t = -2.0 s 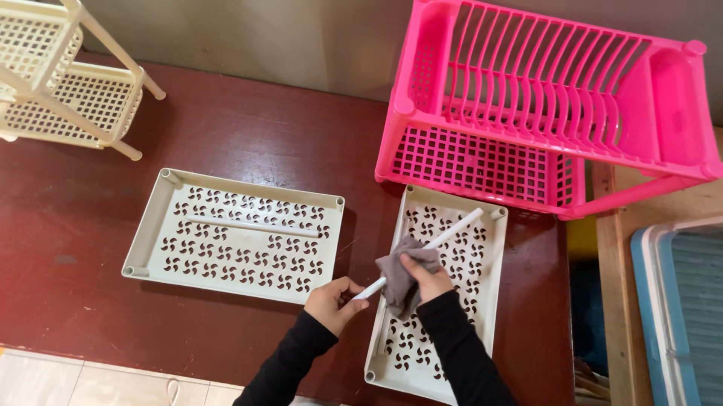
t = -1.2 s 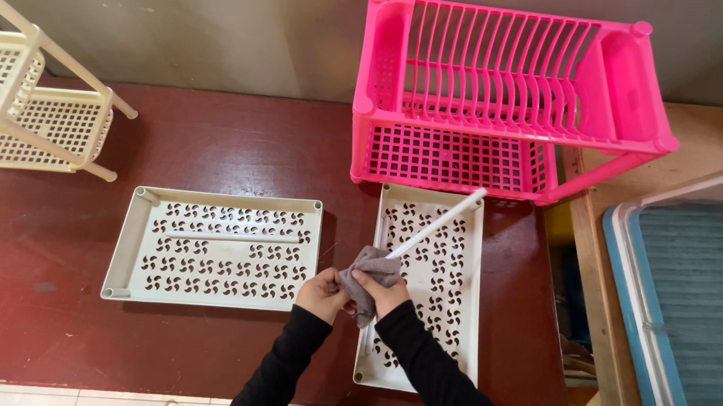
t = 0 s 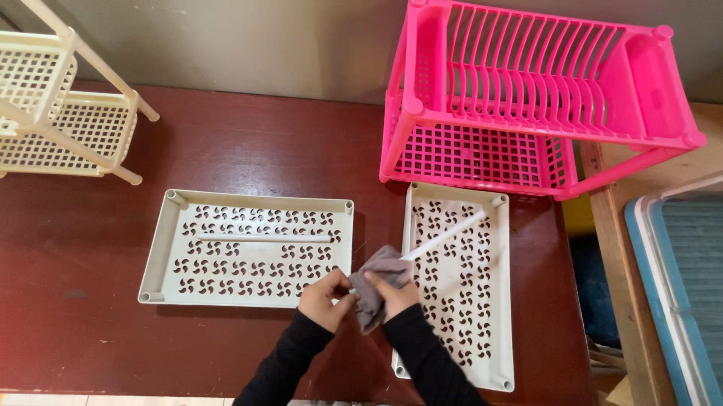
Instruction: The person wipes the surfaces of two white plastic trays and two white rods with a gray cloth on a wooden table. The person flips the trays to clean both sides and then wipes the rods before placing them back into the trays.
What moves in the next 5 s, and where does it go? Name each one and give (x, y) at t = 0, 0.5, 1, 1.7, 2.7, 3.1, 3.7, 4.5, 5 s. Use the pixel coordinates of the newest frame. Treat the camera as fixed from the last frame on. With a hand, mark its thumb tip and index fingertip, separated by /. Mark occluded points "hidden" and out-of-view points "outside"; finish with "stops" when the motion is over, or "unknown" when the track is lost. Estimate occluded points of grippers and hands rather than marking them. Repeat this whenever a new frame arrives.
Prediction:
white plastic rod: (415, 255) (385, 261) (369, 261) (360, 253) (355, 254) (358, 253) (354, 248) (346, 238) (342, 240)
gray cloth: (378, 282) (404, 264) (386, 265) (341, 257) (337, 257) (324, 257) (328, 253) (311, 266) (312, 264)
left hand: (353, 294)/(345, 290) (316, 280)/(314, 281) (298, 273)/(296, 277) (286, 265)/(287, 284) (280, 262)/(279, 284) (283, 261)/(280, 282) (278, 257)/(279, 278) (287, 276)/(280, 272) (289, 281)/(277, 278)
right hand: (372, 275)/(377, 263) (410, 246)/(406, 244) (385, 250)/(392, 244) (327, 257)/(336, 247) (324, 260)/(330, 243) (312, 264)/(310, 256) (318, 255)/(322, 242) (299, 263)/(312, 253) (295, 263)/(313, 250)

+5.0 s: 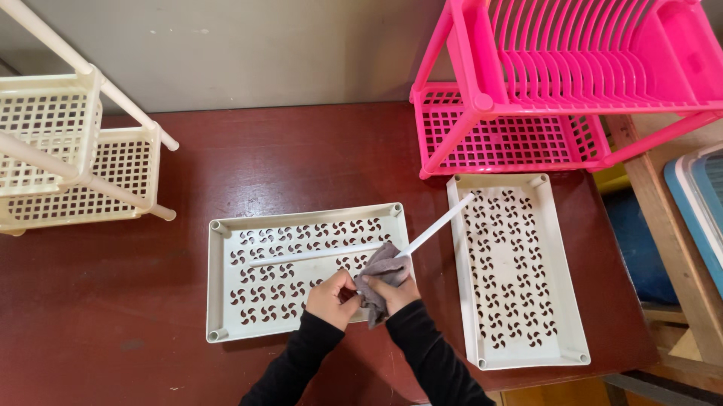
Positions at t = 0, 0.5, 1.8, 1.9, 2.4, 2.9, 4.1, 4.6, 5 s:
white plastic rod: (411, 247) (406, 246) (404, 269) (404, 270) (399, 269) (401, 268) (400, 252) stops
gray cloth: (381, 275) (376, 279) (450, 247) (454, 249) (454, 248) (452, 248) (377, 273) (366, 280) (370, 282)
left hand: (364, 295)/(352, 294) (359, 300)/(349, 297) (340, 300)/(335, 302) (340, 301)/(334, 302) (333, 295)/(326, 295) (337, 298)/(331, 297) (340, 297)/(335, 296) (344, 302)/(334, 300) (344, 304)/(335, 301)
right hand: (366, 277)/(377, 260) (368, 277)/(375, 265) (466, 230)/(462, 237) (470, 233)/(470, 250) (480, 237)/(464, 241) (482, 229)/(462, 226) (372, 264)/(380, 259) (356, 282)/(363, 274) (358, 281)/(370, 267)

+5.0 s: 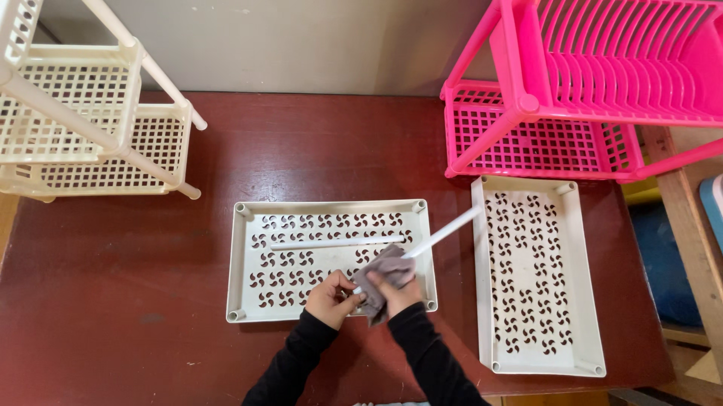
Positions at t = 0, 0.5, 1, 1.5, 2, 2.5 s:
gray cloth: (384, 276) (405, 260) (418, 261) (437, 260) (436, 256) (429, 257)
right hand: (373, 274)/(385, 262) (395, 254)/(397, 252) (413, 247)/(415, 245) (433, 249)/(436, 248) (430, 249)/(433, 244) (420, 249)/(426, 241)

